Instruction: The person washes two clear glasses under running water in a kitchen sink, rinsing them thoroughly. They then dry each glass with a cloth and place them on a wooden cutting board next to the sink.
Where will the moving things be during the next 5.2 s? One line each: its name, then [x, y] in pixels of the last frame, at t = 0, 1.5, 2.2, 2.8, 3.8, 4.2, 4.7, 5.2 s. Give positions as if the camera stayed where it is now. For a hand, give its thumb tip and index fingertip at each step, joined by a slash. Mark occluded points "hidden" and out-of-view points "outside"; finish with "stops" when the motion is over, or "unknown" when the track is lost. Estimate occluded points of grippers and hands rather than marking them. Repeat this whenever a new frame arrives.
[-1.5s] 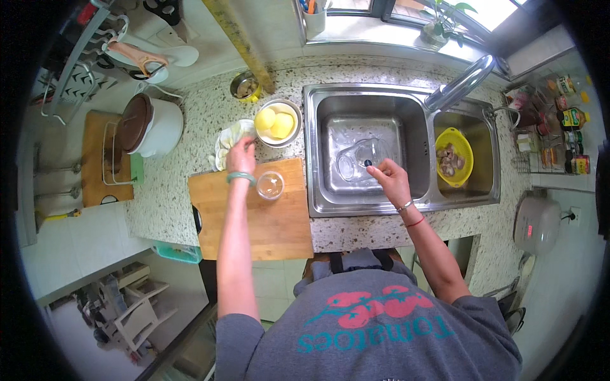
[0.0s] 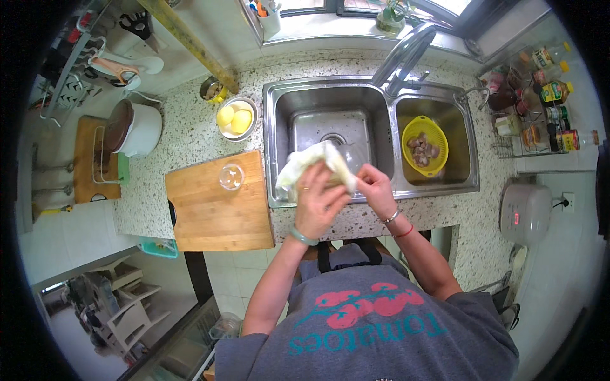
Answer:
large clear glass jar: [345, 162] [326, 167] [321, 158] [332, 147] [327, 186] [328, 182] [326, 162] [324, 174]
white and yellow cloth: [315, 167] [307, 188] [291, 171] [292, 157] [299, 204] [294, 191] [299, 188] [294, 192]
left hand: [345, 196]/[340, 186] [271, 177]/[297, 161] [284, 168]/[295, 161] [325, 185]/[308, 151] [300, 160]/[321, 158] [278, 166]/[295, 158] [272, 170]/[300, 159] [274, 176]/[290, 163]
right hand: [351, 179]/[358, 184] [334, 194]/[348, 189] [328, 172]/[339, 180] [322, 166]/[339, 170] [339, 217]/[354, 205] [336, 217]/[348, 206] [339, 191]/[347, 179] [340, 181]/[352, 193]

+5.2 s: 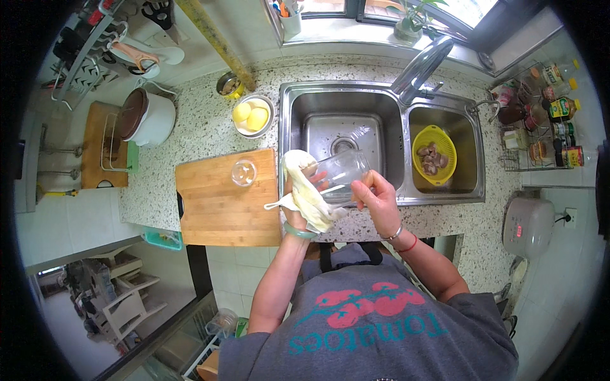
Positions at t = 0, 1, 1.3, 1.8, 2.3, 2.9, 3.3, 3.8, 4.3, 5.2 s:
large clear glass jar: [337, 176] [357, 168] [365, 168] [342, 200] [326, 206] [322, 200] [321, 196] [305, 195] [304, 177] [335, 176]
white and yellow cloth: [306, 192] [307, 164] [337, 162] [339, 206] [326, 204] [307, 220] [313, 234] [306, 211] [332, 207] [322, 174]
left hand: [288, 175]/[304, 163] [298, 185]/[304, 167] [370, 202]/[361, 161] [301, 173]/[345, 178] [290, 191]/[318, 186] [283, 192]/[293, 201] [307, 210]/[292, 190] [303, 214]/[292, 193] [306, 200]/[303, 181] [314, 195]/[327, 184]
right hand: [353, 184]/[364, 196] [367, 190]/[385, 192] [357, 204]/[377, 198] [363, 238]/[382, 221] [332, 238]/[346, 232] [325, 228]/[344, 223] [328, 223]/[336, 218] [315, 235]/[309, 229] [327, 208]/[335, 180] [319, 219]/[310, 207]

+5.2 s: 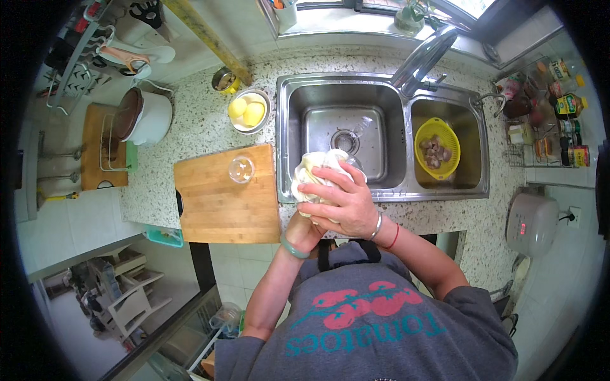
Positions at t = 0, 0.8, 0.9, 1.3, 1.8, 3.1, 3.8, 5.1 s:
large clear glass jar: [334, 173] [325, 180] [329, 178] [327, 169] [337, 161] [337, 186] [350, 189] [354, 173]
white and yellow cloth: [319, 171] [338, 148] [343, 149] [359, 152] [363, 156] [340, 186] [352, 203] [335, 179]
left hand: [312, 193]/[326, 180] [321, 204]/[319, 174] [325, 204]/[321, 174] [321, 192]/[311, 159] [329, 179]/[298, 149] [300, 167]/[316, 152] [309, 168]/[330, 157] [330, 150]/[339, 141]
right hand: [316, 218]/[307, 207] [351, 137]/[341, 140] [356, 139]/[348, 141] [367, 143]/[363, 141] [365, 158]/[365, 141] [364, 199]/[347, 176] [370, 224]/[343, 205] [347, 171]/[330, 164]

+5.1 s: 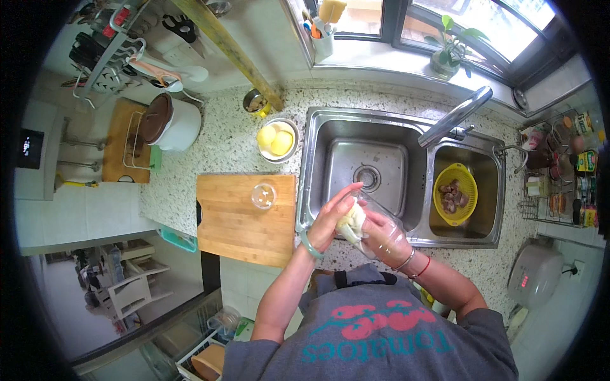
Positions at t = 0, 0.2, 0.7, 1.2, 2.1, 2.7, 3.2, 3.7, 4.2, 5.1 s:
large clear glass jar: [370, 222] [369, 221] [375, 205] [383, 210] [383, 216] [386, 207] [375, 210] [357, 221] [333, 215] [329, 228]
white and yellow cloth: [352, 225] [347, 224] [371, 211] [365, 212] [366, 215] [383, 206] [358, 209] [344, 221] [333, 235] [321, 246]
left hand: [351, 199]/[360, 186] [347, 193]/[355, 185] [355, 220]/[350, 172] [376, 213]/[353, 181] [372, 222]/[352, 174] [369, 213]/[350, 180] [371, 210]/[344, 182] [347, 231]/[328, 188] [314, 222]/[311, 192] [304, 235]/[312, 205]
right hand: [364, 220]/[348, 209] [352, 229]/[350, 218] [377, 213]/[368, 191] [367, 218]/[368, 203] [369, 231]/[367, 216] [389, 207]/[378, 188] [362, 225]/[363, 211] [346, 237]/[341, 221] [355, 251]/[344, 238] [343, 277]/[317, 245]

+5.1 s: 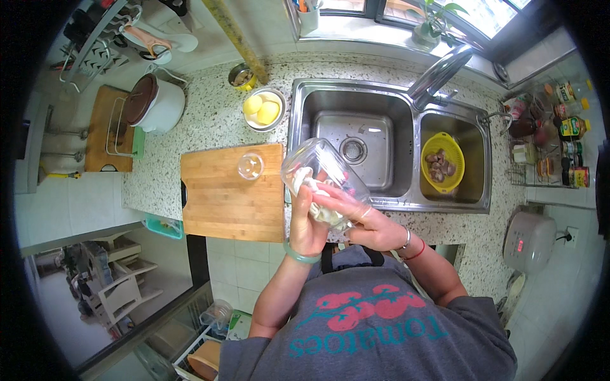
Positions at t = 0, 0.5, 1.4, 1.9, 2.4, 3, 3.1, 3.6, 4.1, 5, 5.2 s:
large clear glass jar: [324, 179] [326, 187] [314, 186] [300, 181] [285, 173] [282, 175] [281, 175] [286, 184] [315, 191] [344, 202] [340, 192]
white and yellow cloth: [317, 198] [314, 196] [315, 210] [308, 212] [344, 188] [319, 196] [323, 190] [329, 201] [325, 195] [354, 185] [354, 184]
left hand: [299, 187]/[304, 162] [303, 192]/[313, 171] [284, 192]/[289, 169] [265, 188]/[279, 159] [251, 179]/[267, 160] [259, 182]/[263, 164] [263, 183]/[257, 165] [267, 195]/[265, 169] [308, 191]/[305, 177] [320, 189]/[319, 174] [312, 193]/[311, 172]
right hand: [343, 232]/[314, 195] [318, 209]/[305, 190] [322, 225]/[304, 210] [322, 211]/[305, 195] [358, 212]/[346, 191] [315, 208]/[308, 191] [319, 202]/[315, 181] [334, 177]/[320, 173] [332, 212]/[320, 193] [368, 165]/[350, 162] [369, 162]/[353, 158]

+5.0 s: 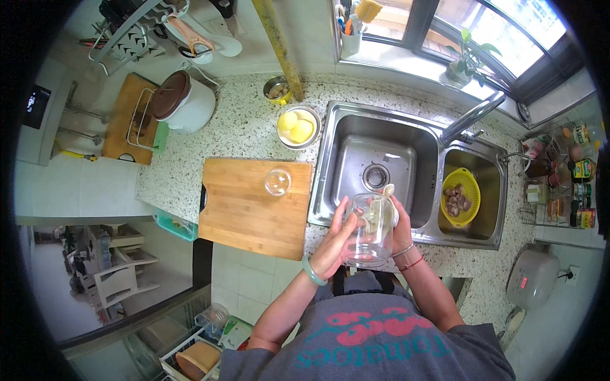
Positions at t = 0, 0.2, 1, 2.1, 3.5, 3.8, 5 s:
large clear glass jar: [369, 230] [367, 220] [342, 227] [238, 195] [234, 190] stops
white and yellow cloth: [379, 214] [380, 213] [358, 227] [276, 230] [282, 243] [292, 247] [352, 216]
small clear glass lid: [277, 182] [277, 182] [277, 182] [277, 182] [266, 215] [273, 215] [343, 211]
left hand: [349, 216]/[347, 200] [343, 220]/[341, 198] [321, 237]/[323, 207] [227, 197]/[228, 191] [241, 207]/[251, 194] [242, 205]/[264, 193] [341, 204]/[349, 194]
right hand: [394, 196]/[378, 191] [396, 194]/[381, 188] [361, 209]/[347, 209] [289, 201]/[291, 185] [282, 229]/[282, 204] [285, 229]/[290, 221] [358, 229]/[357, 215]

